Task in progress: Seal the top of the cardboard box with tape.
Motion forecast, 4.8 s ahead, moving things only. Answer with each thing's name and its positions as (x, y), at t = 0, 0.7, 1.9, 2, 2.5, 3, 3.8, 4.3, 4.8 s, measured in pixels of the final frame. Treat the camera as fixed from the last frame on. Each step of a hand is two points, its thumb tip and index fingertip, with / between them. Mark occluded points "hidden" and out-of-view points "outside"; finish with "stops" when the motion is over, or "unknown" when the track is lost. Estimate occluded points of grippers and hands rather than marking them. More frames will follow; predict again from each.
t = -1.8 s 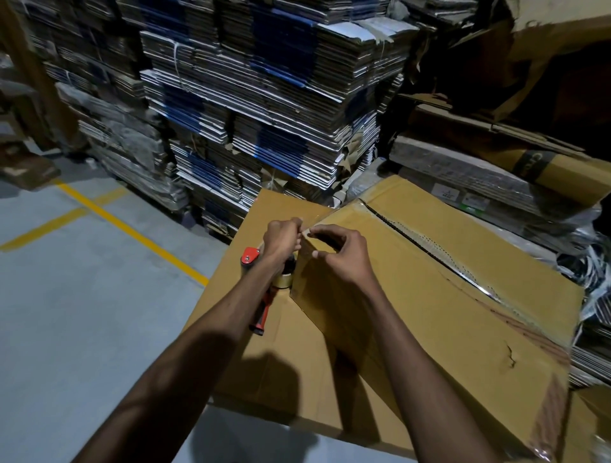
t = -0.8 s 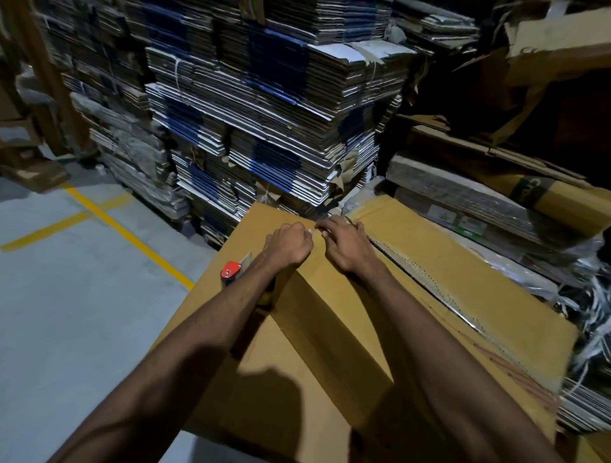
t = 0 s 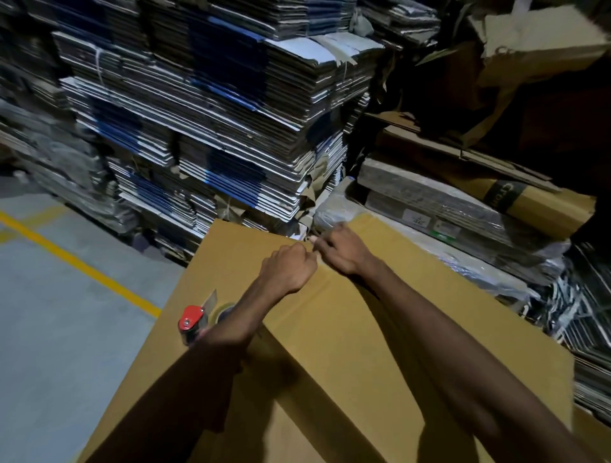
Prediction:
large worn cardboard box with red-printed tape: (406, 344) (400, 327) (408, 342) (409, 335) (392, 350) (415, 370) (484, 420) outside (554, 459)
left hand: (311, 248)/(302, 257) (331, 236)/(321, 256) (333, 237)/(322, 258) (335, 237)/(322, 257) (335, 240)/(322, 239) (392, 379)/(357, 344) (415, 382)/(402, 356) outside outside
right hand: (312, 234)/(325, 254) (352, 207)/(363, 223) (338, 220)/(335, 229) (348, 214)/(347, 217) (389, 236)/(396, 220) (478, 307)/(490, 286) (567, 421)/(599, 397) outside outside

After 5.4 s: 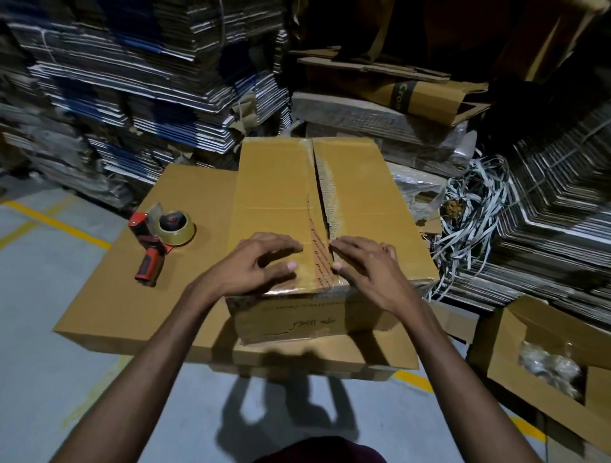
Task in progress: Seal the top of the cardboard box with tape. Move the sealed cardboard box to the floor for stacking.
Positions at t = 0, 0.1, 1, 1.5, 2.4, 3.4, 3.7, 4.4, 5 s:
large worn cardboard box with red-printed tape: (323, 229) (320, 229) (323, 227) (321, 222) (323, 216) (6, 462) outside outside outside
left hand: (296, 265)/(301, 244) (292, 236)/(293, 219) (273, 132)/(275, 138) (273, 132)/(275, 137) (272, 178)/(253, 165) outside outside outside outside
right hand: (337, 260)/(333, 239) (333, 242)/(333, 222) (292, 134)/(293, 136) (328, 126)/(333, 145) (362, 183)/(379, 164) (74, 373)/(91, 253) outside outside outside

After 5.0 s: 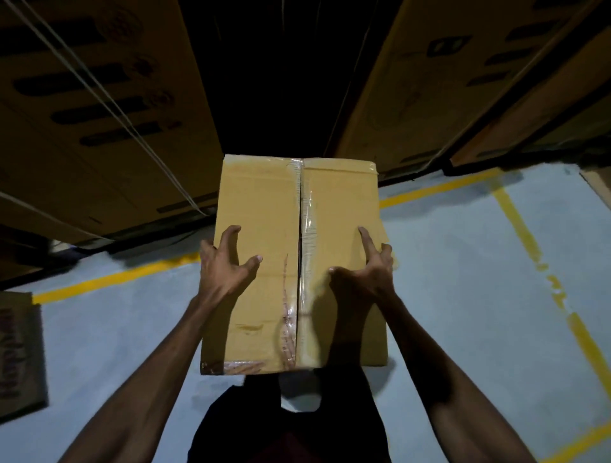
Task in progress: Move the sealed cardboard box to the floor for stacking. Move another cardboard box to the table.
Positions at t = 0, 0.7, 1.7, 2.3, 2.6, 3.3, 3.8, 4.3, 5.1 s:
large worn cardboard box with red-printed tape: (298, 263) (317, 242) (302, 240) (302, 240) (302, 240) hidden hidden hidden hidden
cardboard box with blue print and Happilo logo: (19, 355) (19, 355) (19, 355) (19, 355) (19, 355) (19, 355) (19, 355) (19, 355) (7, 372)
left hand: (261, 257)/(240, 228) (295, 247)/(279, 238) (321, 262)/(304, 254) (225, 412)/(207, 411) outside outside outside outside outside
right hand: (328, 267)/(361, 228) (335, 241)/(339, 217) (336, 258)/(336, 247) (225, 386)/(209, 371) (129, 454)/(110, 443) outside outside outside outside

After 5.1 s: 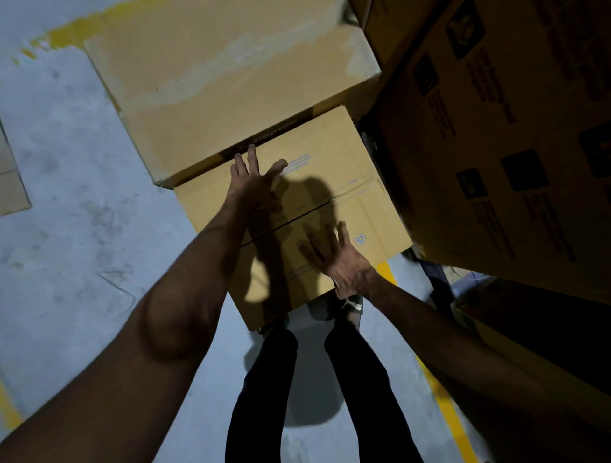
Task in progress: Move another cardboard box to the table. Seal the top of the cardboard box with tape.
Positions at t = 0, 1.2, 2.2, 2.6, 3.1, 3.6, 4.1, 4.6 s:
cardboard box with blue print and Happilo logo: (291, 218) (317, 250) outside hidden hidden outside outside hidden
left hand: (277, 207)/(279, 158) (283, 289)/(283, 234) unknown
right hand: (341, 288)/(308, 239) (338, 308)/(372, 267) unknown

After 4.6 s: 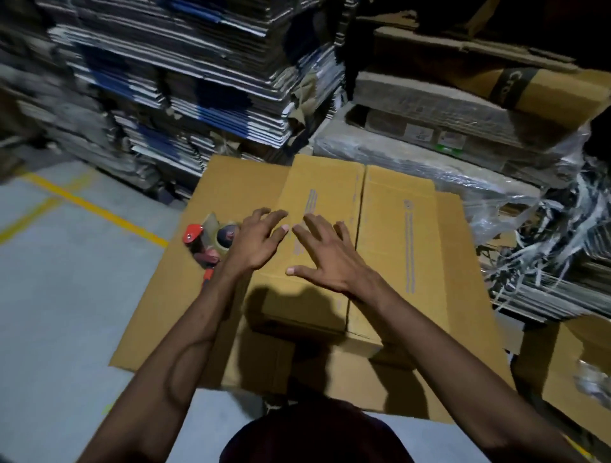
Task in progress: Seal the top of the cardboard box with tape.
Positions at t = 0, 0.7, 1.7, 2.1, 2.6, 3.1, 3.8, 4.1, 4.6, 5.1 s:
cardboard box with blue print and Happilo logo: (353, 253) (341, 243) (315, 238) (303, 244) (329, 243) stops
red tape dispenser with tape roll: (208, 248) (207, 247) (176, 160) (244, 169) (330, 161) (364, 168) (381, 159) (390, 144) (420, 148) (377, 181)
left hand: (286, 225)/(285, 213) (213, 269)/(206, 274) (196, 188)/(189, 188) (265, 192)/(277, 190) (351, 181)/(348, 187) (385, 189)/(372, 196) (400, 187)/(385, 195) (400, 180)/(387, 186) (404, 190)/(400, 192) (350, 210)/(351, 207)
right hand: (288, 267)/(297, 223) (238, 287)/(241, 244) (201, 212)/(213, 201) (350, 196)/(359, 182) (377, 211)/(398, 198) (416, 175)/(408, 170) (431, 206)/(437, 200) (429, 218)/(416, 222) (428, 202)/(424, 202) (455, 193)/(457, 203)

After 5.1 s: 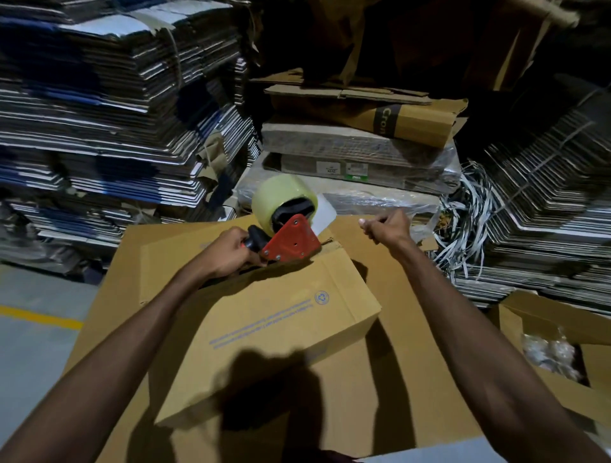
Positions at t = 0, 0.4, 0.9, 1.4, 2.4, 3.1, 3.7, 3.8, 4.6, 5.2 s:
red tape dispenser with tape roll: (286, 227) (282, 248) (280, 248) (281, 252) (283, 250) (282, 251) (254, 260) (247, 262) (207, 278) (206, 278)
left hand: (262, 261)/(262, 259) (264, 282)/(260, 276) (260, 282)/(254, 279) (261, 283)/(257, 279) (261, 279)/(252, 279) (254, 272)/(244, 269) (223, 282)/(213, 285) (219, 283)/(208, 287) (176, 303)/(163, 306) (177, 303)/(164, 307)
right hand: (363, 223)/(366, 232) (346, 234)/(352, 244) (344, 230)/(348, 239) (342, 249)/(345, 256) (325, 242)/(336, 250) (325, 241)/(338, 249) (325, 242)/(336, 249) (325, 242)/(337, 249) (275, 270)/(276, 269) (261, 277)/(262, 279)

